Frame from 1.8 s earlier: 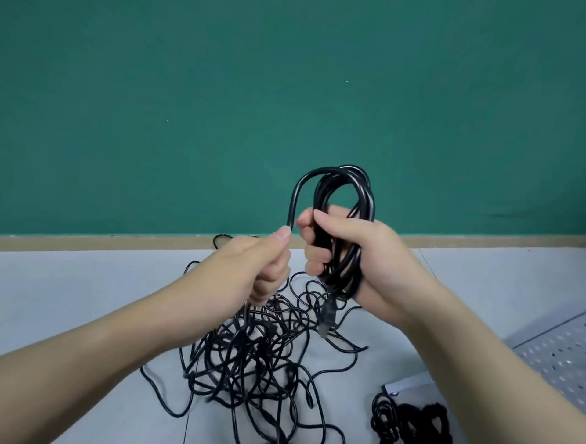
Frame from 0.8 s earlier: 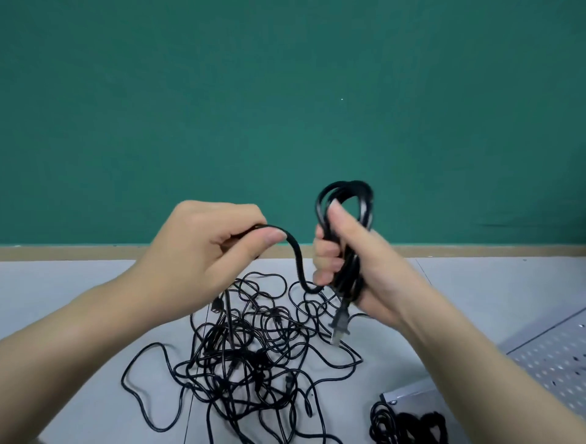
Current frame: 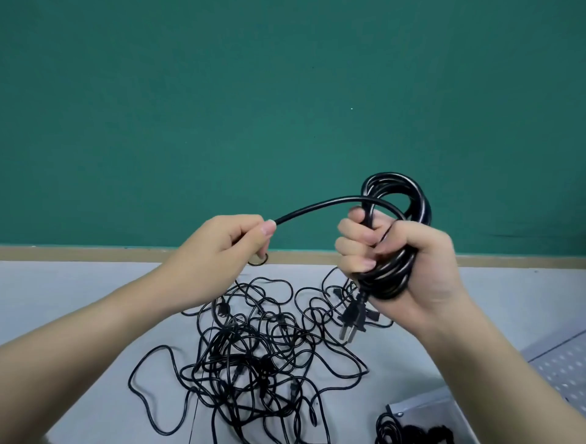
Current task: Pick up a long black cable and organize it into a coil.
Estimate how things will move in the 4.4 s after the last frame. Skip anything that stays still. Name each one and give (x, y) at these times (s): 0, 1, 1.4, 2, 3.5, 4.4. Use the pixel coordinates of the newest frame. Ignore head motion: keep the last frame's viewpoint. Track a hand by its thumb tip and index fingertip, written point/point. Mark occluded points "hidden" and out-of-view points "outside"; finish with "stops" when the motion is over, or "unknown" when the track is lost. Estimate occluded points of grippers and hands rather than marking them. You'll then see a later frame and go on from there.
long black power cable with two-prong plug: (392, 235) (429, 231) (359, 254) (392, 261) (453, 226) (335, 270)
left hand: (273, 221)/(256, 258) (299, 274)/(258, 289) (297, 242)/(268, 262) (290, 228)/(249, 259) (317, 277)/(275, 292) (315, 266)/(292, 292)
right hand: (373, 252)/(364, 217) (403, 203)/(411, 211) (327, 238)/(320, 248) (379, 277)/(348, 238) (418, 219)/(421, 205) (298, 260)/(301, 275)

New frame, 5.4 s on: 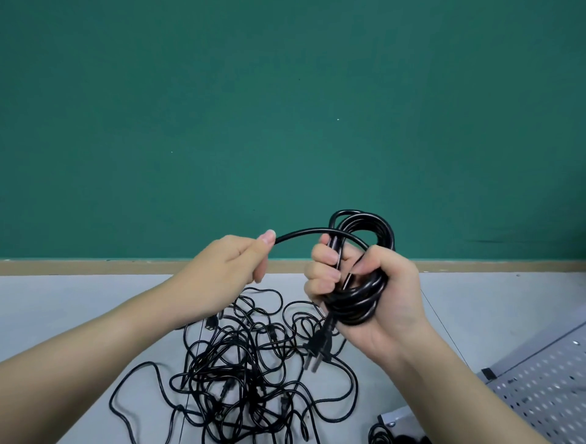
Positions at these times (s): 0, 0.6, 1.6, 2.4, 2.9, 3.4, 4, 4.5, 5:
long black power cable with two-prong plug: (359, 268) (334, 273) (396, 251) (322, 270) (320, 281) (356, 261) (334, 293) (376, 258) (342, 290)
left hand: (273, 230)/(254, 278) (294, 264)/(259, 302) (312, 276)/(265, 292) (297, 270)/(267, 302) (292, 255)/(265, 301) (280, 242)/(249, 277) (294, 266)/(280, 313) (286, 248)/(268, 292) (267, 252)/(228, 265)
right hand: (348, 273)/(330, 239) (301, 276)/(297, 268) (366, 225)/(374, 227) (295, 272)/(279, 260) (301, 300)/(285, 289) (334, 277)/(313, 256) (325, 323)/(288, 311) (360, 268)/(336, 238) (335, 331)/(306, 304)

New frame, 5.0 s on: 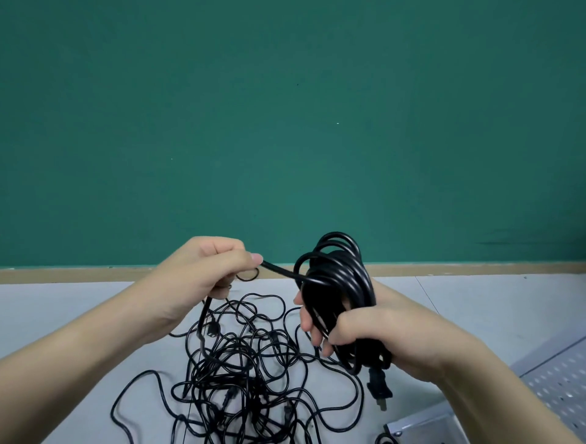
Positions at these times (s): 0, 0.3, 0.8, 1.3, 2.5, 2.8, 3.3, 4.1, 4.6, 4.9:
long black power cable with two-prong plug: (341, 300) (327, 305) (336, 273) (337, 276) (338, 278) (315, 299) (323, 294) (367, 266) (337, 282) (352, 274)
left hand: (263, 263)/(224, 276) (265, 257)/(235, 276) (279, 263)/(285, 284) (313, 301)/(304, 345) (278, 245)/(261, 293) (287, 243)/(253, 291) (275, 239)/(252, 293) (293, 255)/(257, 312) (305, 278)/(274, 337) (317, 277)/(301, 343)
right hand: (334, 344)/(304, 315) (320, 353)/(289, 327) (317, 302)/(288, 270) (318, 307)/(296, 282) (308, 281)/(297, 265) (282, 281)/(264, 288) (297, 274)/(271, 273) (355, 273)/(328, 242) (316, 286)/(290, 273) (335, 274)/(309, 248)

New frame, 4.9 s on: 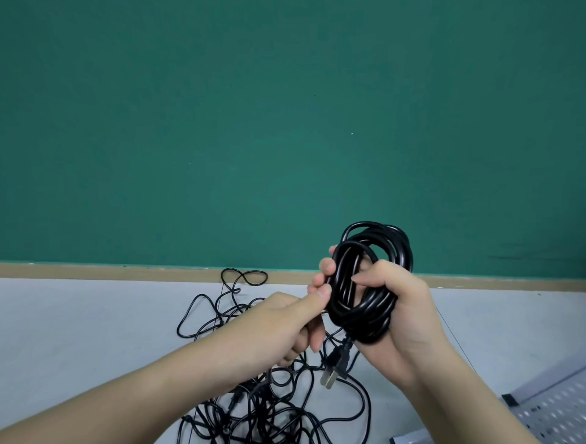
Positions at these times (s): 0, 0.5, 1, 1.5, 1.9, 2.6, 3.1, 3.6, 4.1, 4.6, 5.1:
long black power cable with two-prong plug: (368, 282) (424, 262) (357, 274) (312, 311) (373, 273) (353, 289) (414, 266) (411, 266) (357, 280) (375, 271) (338, 283)
left hand: (333, 284)/(316, 348) (323, 289)/(300, 326) (323, 270)/(311, 285) (304, 275)/(276, 298) (299, 262)/(283, 302) (330, 299)/(315, 348) (324, 294)/(301, 349) (317, 292)/(291, 323) (325, 284)/(303, 319) (295, 259)/(261, 315) (325, 274)/(295, 319)
right hand: (352, 281)/(326, 255) (414, 246)/(403, 229) (324, 261)/(321, 281) (294, 344)/(271, 325) (365, 284)/(337, 247) (331, 298)/(310, 282) (404, 240)/(387, 230) (380, 251)/(375, 251) (327, 276)/(319, 274) (368, 241)/(345, 233) (318, 276)/(291, 280)

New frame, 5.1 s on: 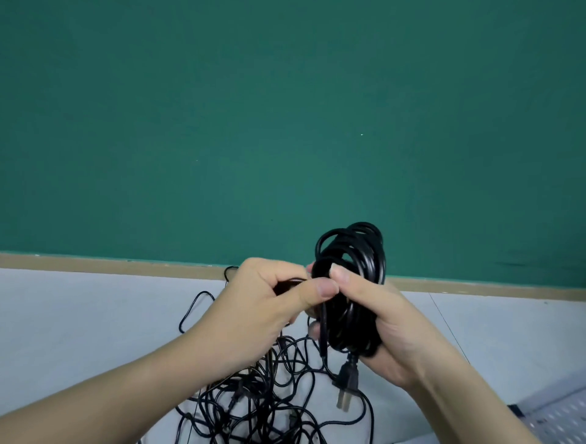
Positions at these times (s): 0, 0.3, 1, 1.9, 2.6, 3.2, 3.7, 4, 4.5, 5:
long black power cable with two-prong plug: (350, 289) (344, 305) (357, 301) (381, 288) (445, 268) (329, 314) (390, 285) (383, 291) (383, 299) (438, 273)
left hand: (335, 279)/(304, 325) (331, 281)/(302, 328) (307, 256)/(282, 289) (343, 291)/(322, 361) (330, 308)/(291, 343) (331, 284)/(297, 317) (314, 259)/(293, 310) (335, 289)/(302, 343) (347, 298)/(315, 359) (350, 297)/(312, 369)
right hand: (330, 282)/(299, 284) (303, 322)/(313, 325) (343, 320)/(304, 276) (360, 309)/(323, 286) (401, 278)/(402, 266) (291, 334)/(297, 324) (374, 281)/(347, 259) (366, 304)/(335, 292) (370, 305)/(323, 291) (446, 237)/(416, 231)

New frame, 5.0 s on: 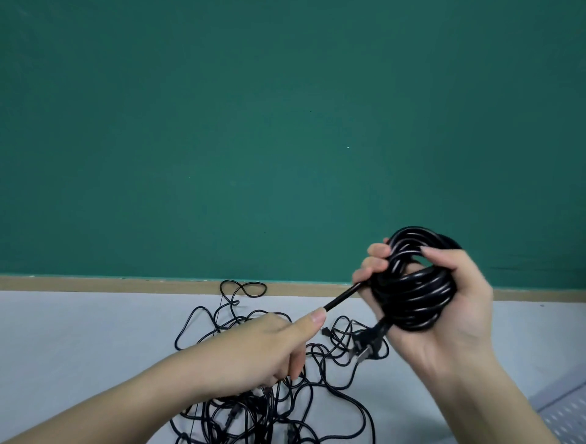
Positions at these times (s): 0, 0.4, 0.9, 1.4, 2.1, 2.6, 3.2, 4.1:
long black power cable with two-prong plug: (413, 280) (430, 275) (407, 279) (346, 312) (351, 304) (359, 308) (385, 290) (327, 307)
left hand: (331, 306)/(298, 380) (324, 347)/(284, 382) (340, 334)/(287, 383) (338, 320)/(295, 356) (299, 284)/(286, 313) (309, 304)/(286, 332) (308, 278)/(296, 327) (294, 277)/(278, 299)
right hand: (418, 245)/(392, 241) (415, 246)/(411, 252) (382, 260)/(377, 261) (331, 310)/(304, 310) (345, 289)/(311, 281) (354, 303)/(312, 293) (387, 255)/(353, 245) (297, 301)/(292, 301)

